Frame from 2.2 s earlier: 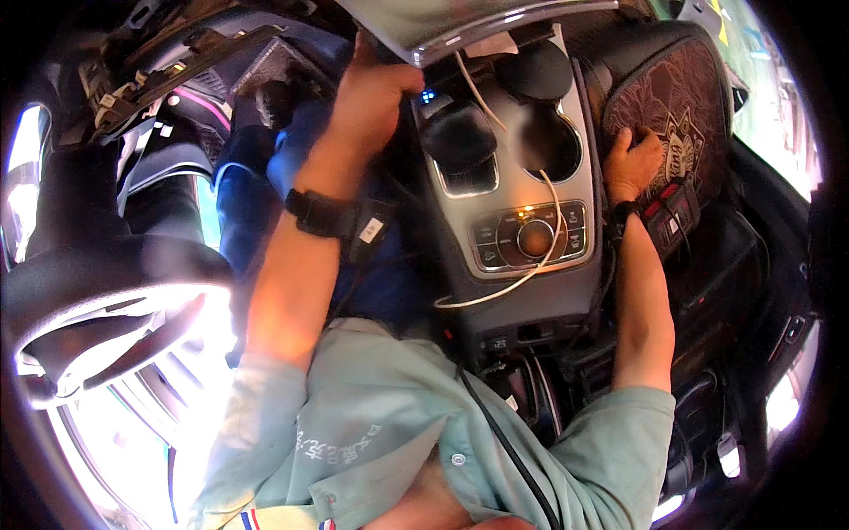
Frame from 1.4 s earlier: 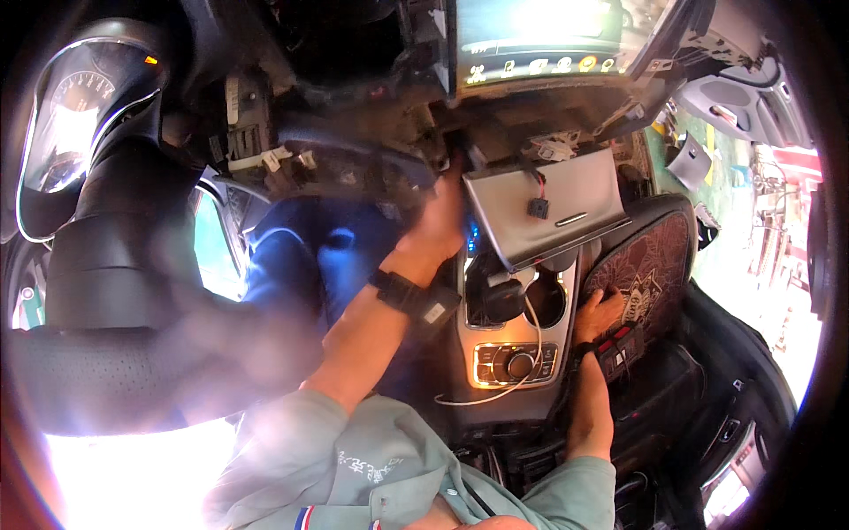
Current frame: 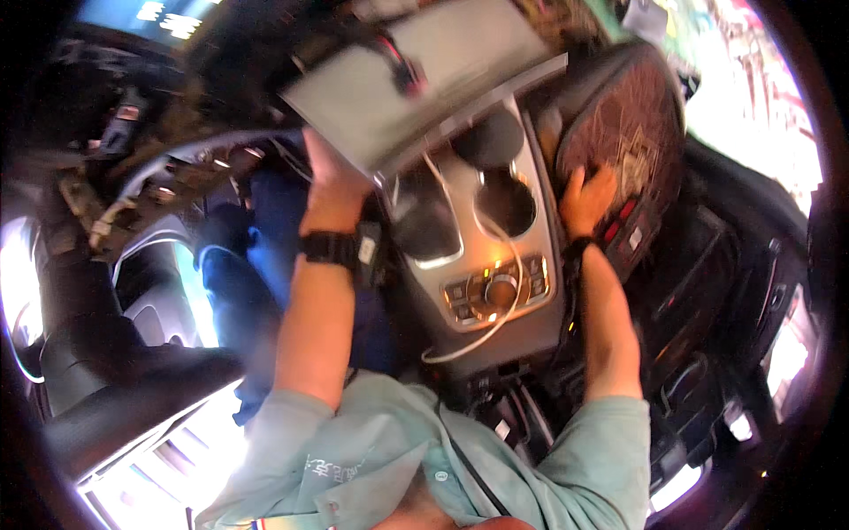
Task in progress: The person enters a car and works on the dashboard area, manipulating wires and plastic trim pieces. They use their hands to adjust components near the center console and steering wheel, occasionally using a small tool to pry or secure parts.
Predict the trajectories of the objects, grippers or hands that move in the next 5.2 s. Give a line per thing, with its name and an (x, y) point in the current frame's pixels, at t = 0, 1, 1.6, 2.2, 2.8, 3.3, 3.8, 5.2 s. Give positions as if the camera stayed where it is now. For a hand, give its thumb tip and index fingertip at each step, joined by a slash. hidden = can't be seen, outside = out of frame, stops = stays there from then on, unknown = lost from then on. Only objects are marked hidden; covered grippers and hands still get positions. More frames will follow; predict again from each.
silver console storage compartment: (418, 86) (445, 89) (477, 118) (495, 111) (495, 112) (464, 105) (438, 102) (419, 81)
black connector with red wires: (409, 79) (409, 79) (409, 79) (409, 79) (409, 79) (409, 79) (409, 79) (318, 84)
left hand: (329, 109)/(362, 93) (315, 88)/(355, 61) (344, 100)/(365, 84) (352, 104)/(366, 93) (353, 105)/(366, 94) (342, 101)/(377, 84) (340, 162)/(330, 130) (329, 75)/(321, 58)

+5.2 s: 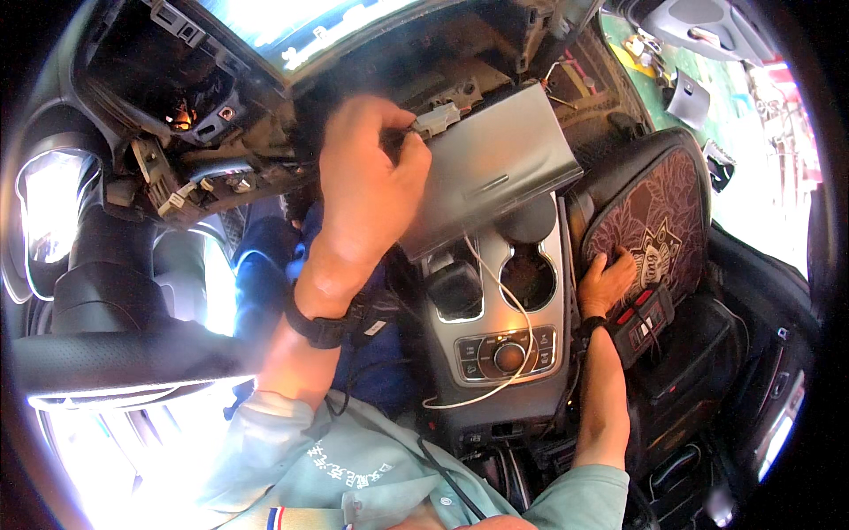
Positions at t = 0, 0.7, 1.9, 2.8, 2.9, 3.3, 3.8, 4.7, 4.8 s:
silver console storage compartment: (491, 166) (491, 166) (491, 166) (491, 166) (491, 166) (491, 166) (491, 166) (462, 146) (461, 155)
long dashboard trim panel with clips: (232, 185) (232, 185) (232, 185) (229, 199) (229, 196) (228, 198) (290, 189) stops
black connector with red wires: (395, 140) hidden (428, 189) stops
left hand: (406, 135)/(402, 118) (443, 187)/(419, 129) (337, 349)/(328, 321) (355, 171)/(321, 145) (356, 164)/(321, 138) (348, 149)/(315, 140) (471, 252)/(458, 159) (429, 218)/(438, 213) (427, 224)/(436, 219)

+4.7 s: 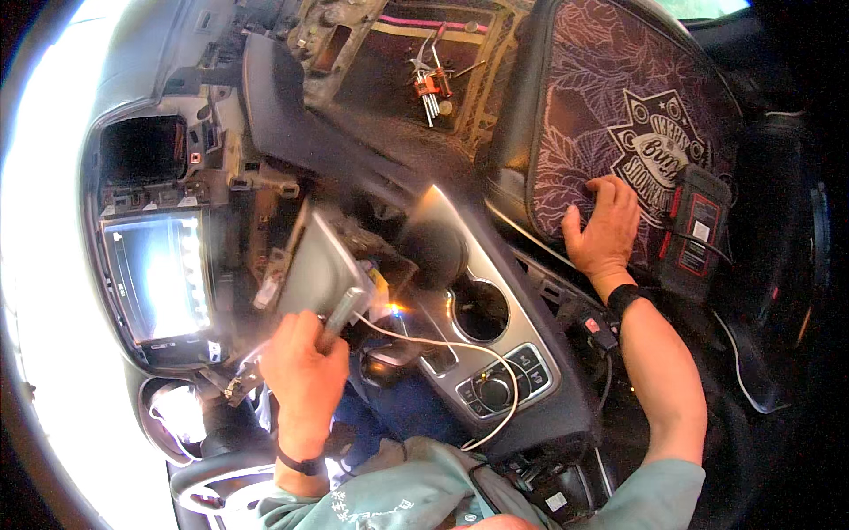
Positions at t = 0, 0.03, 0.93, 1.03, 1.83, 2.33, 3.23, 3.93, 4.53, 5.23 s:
silver console storage compartment: (322, 272) (329, 276) (358, 303) (361, 308) (341, 272) (322, 269) stops
left hand: (330, 337)/(319, 338) (334, 340)/(323, 341) (358, 364)/(349, 358) (360, 371)/(351, 365) (352, 350)/(332, 345) (551, 291)/(524, 251) (534, 319)/(539, 315) (466, 248)/(435, 209) (307, 111)/(275, 124) (316, 140)/(304, 164)

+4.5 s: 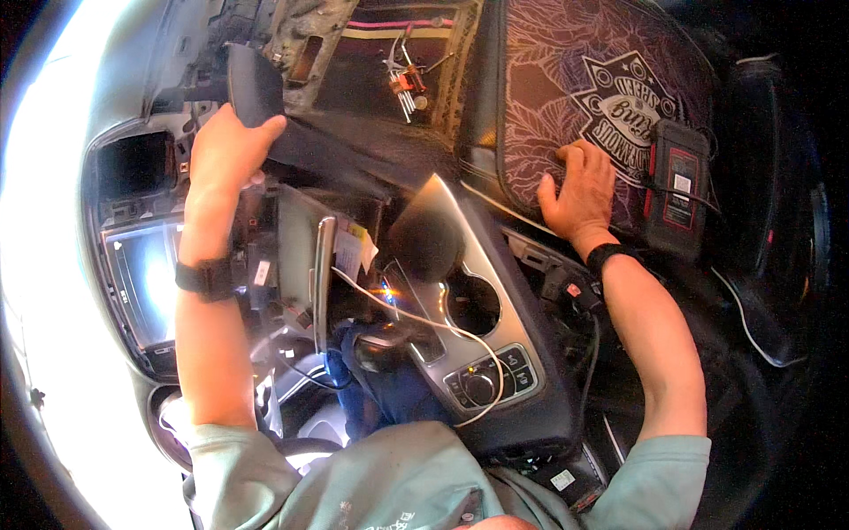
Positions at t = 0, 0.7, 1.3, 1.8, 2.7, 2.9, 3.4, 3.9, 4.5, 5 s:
dark grey curved side trim panel: (285, 132) (282, 127) (309, 131) (295, 153) (272, 147) (272, 147) (264, 131) (305, 93) (381, 17) (521, 10)
left hand: (279, 115)/(252, 132) (289, 139)/(280, 164) (309, 98)/(299, 125) (340, 218)/(265, 135) (334, 261)/(334, 218) (371, 248)/(365, 207) (386, 229)/(368, 191) (377, 290)/(335, 245) (372, 415)/(344, 388) (405, 386)/(378, 365)

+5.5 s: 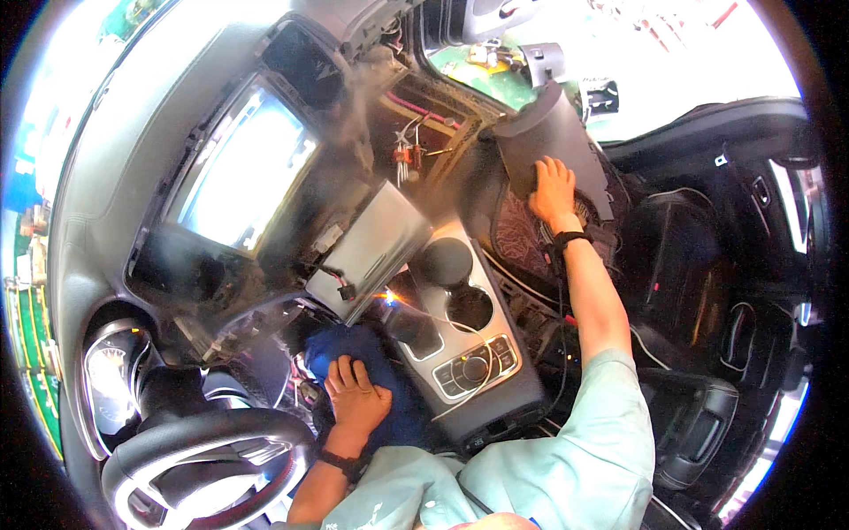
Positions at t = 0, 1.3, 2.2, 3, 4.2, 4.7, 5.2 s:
dark grey curved side trim panel: (550, 146) (548, 163) (547, 162) (545, 160) (553, 150) stops
left hand: (376, 389)/(356, 363) (349, 420)/(327, 396) (355, 415)/(329, 395) (358, 408)/(339, 390) (365, 306)/(319, 301) stops
right hand: (537, 190)/(541, 162) (504, 186)/(500, 180) (506, 187)/(501, 180) (505, 187)/(499, 180) (512, 175)/(506, 160) (513, 178)/(506, 163) (511, 182)/(504, 167)

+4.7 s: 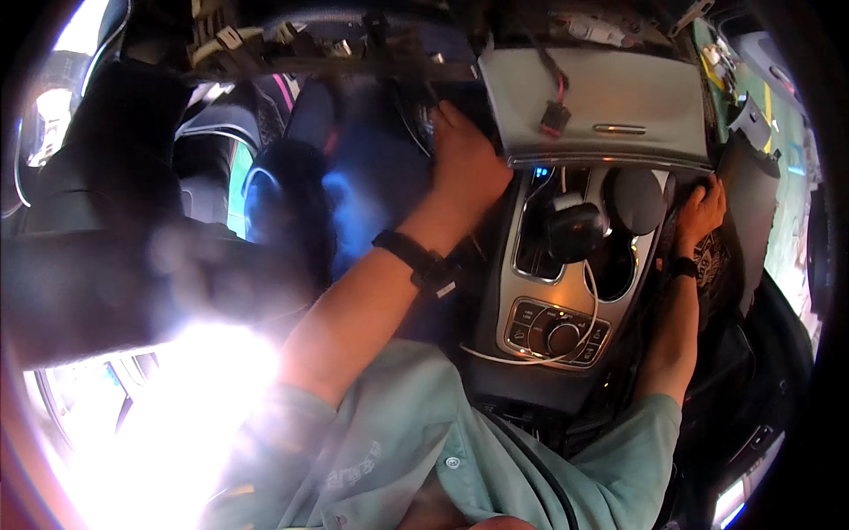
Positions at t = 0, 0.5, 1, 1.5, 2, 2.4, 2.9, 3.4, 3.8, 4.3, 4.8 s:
long dashboard trim panel with clips: (325, 53) (325, 53) (340, 50) outside (333, 53) stops
left hand: (493, 145)/(446, 99) (490, 143)/(443, 95) (451, 130)/(414, 81) outside (403, 292)/(403, 231) (292, 329)/(302, 307) (193, 309)/(192, 279) (88, 307)/(76, 263) stops
right hand: (705, 185)/(711, 168) (703, 187)/(709, 170) (704, 188)/(711, 170) (703, 189)/(709, 171) (703, 189)/(709, 175) (679, 176)/(685, 185) (476, 158)/(488, 133) (475, 113)/(509, 89) (452, 89)/(500, 74) (477, 139)/(496, 135) (493, 99)/(495, 104)

